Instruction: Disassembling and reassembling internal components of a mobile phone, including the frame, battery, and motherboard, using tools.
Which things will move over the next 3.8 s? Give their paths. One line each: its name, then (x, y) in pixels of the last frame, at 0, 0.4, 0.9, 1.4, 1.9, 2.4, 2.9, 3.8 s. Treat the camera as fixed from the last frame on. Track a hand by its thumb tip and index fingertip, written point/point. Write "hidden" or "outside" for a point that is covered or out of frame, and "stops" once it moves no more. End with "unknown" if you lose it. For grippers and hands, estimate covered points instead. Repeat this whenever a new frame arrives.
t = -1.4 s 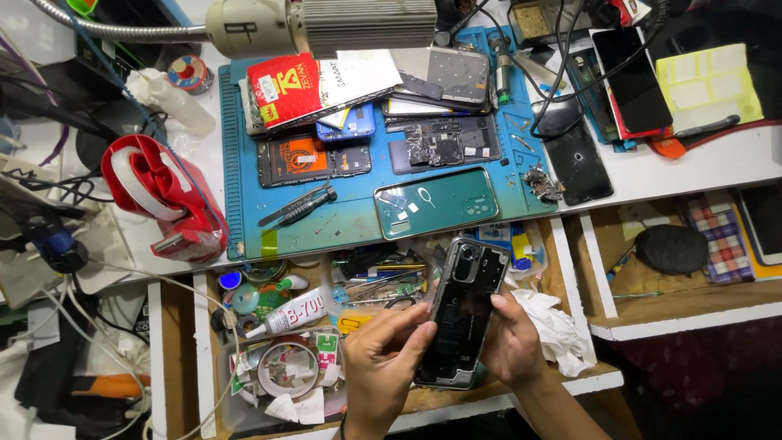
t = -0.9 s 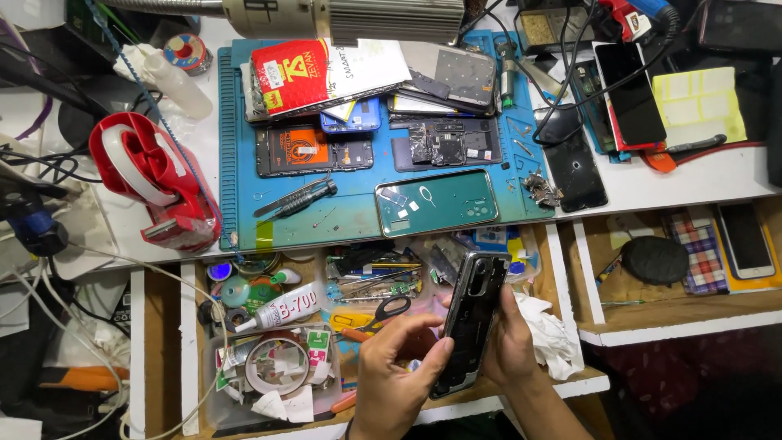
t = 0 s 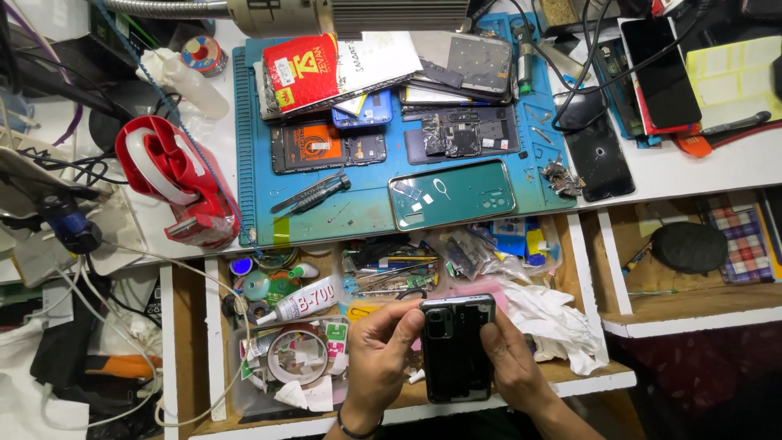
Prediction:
black phone with exposed back: (458, 350) (458, 359) (456, 353) (457, 356) (459, 355) (472, 334) (483, 304) (490, 310)
left hand: (419, 316)/(428, 306) (414, 311)/(431, 308) (418, 296)/(431, 291) (442, 294)/(448, 300) (451, 279)/(466, 291) (433, 275)/(427, 311) (455, 305)/(460, 293) (463, 297)/(467, 293)
right hand: (485, 325)/(457, 306) (480, 329)/(443, 316) (464, 310)/(429, 302) (457, 315)/(423, 310) (467, 317)/(428, 307) (489, 288)/(453, 284) (516, 261)/(483, 264) (527, 276)/(492, 273)

